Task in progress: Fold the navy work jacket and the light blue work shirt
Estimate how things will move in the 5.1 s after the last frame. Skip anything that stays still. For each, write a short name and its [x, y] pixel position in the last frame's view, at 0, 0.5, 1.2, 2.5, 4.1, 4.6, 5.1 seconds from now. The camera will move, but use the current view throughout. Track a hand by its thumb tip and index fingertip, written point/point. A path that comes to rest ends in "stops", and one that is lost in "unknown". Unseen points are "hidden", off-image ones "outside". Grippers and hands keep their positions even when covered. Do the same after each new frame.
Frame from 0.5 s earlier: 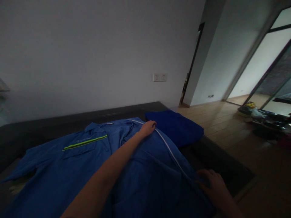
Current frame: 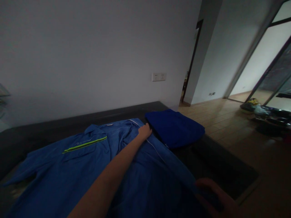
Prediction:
light blue work shirt: [114, 176] [112, 177] [102, 189] [99, 182] [101, 171] [101, 174] [97, 173]
left hand: [151, 129]/[148, 127] [145, 126]/[143, 124] [110, 132]/[109, 131] [139, 184]/[144, 169] [139, 197]/[149, 182] stops

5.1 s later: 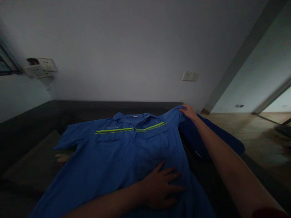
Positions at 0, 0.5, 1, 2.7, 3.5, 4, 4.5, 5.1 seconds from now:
light blue work shirt: [130, 162] [130, 163] [130, 164] [145, 204] [141, 187] [144, 204] [142, 201] [140, 206]
left hand: [178, 205]/[188, 191] [179, 205]/[188, 191] [178, 205]/[188, 191] outside unknown

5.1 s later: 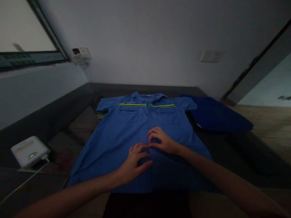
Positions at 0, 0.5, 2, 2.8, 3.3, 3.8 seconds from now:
light blue work shirt: [147, 136] [147, 138] [145, 127] [146, 127] [145, 130] [145, 127]
left hand: [152, 164]/[153, 161] [149, 172]/[147, 172] [160, 142]/[169, 136] [160, 144]/[169, 136] [143, 103]/[145, 102] [144, 105]/[144, 104]
right hand: [148, 147]/[149, 145] [156, 119]/[155, 114] [149, 105]/[148, 102] stops

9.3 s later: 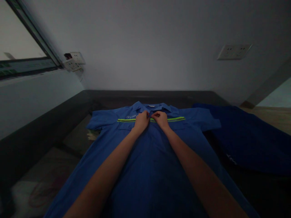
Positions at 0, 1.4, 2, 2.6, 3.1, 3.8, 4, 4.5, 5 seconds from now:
light blue work shirt: [151, 153] [150, 154] [151, 153] [150, 157] [150, 162] [150, 160] stops
left hand: [148, 119]/[150, 115] [149, 116]/[149, 116] [147, 119]/[148, 114] [147, 118]/[150, 113] [144, 134]/[147, 132] [147, 135]/[150, 133] [149, 137]/[148, 135] stops
right hand: [152, 116]/[152, 117] [154, 116]/[152, 113] [159, 117]/[157, 116] [156, 127]/[154, 124] [155, 141]/[154, 133] [154, 141]/[154, 134] [155, 139]/[154, 135] [156, 134]/[153, 132] [156, 135]/[153, 132]

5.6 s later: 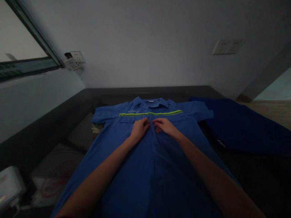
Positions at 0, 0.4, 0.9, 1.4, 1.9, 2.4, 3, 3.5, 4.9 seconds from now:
left hand: [148, 125]/[149, 126] [149, 126]/[150, 127] [150, 125]/[150, 123] [148, 127]/[150, 121] [151, 125]/[148, 128] [151, 127]/[148, 128] [149, 126]/[149, 126] [150, 128]/[149, 121] [148, 107]/[149, 108]
right hand: [154, 124]/[150, 123] [154, 124]/[151, 125] [153, 126]/[152, 127] [152, 126]/[154, 127] [153, 123]/[154, 124] [152, 123]/[154, 124] [154, 124]/[153, 124] [155, 126]/[154, 120] [156, 132]/[154, 126]

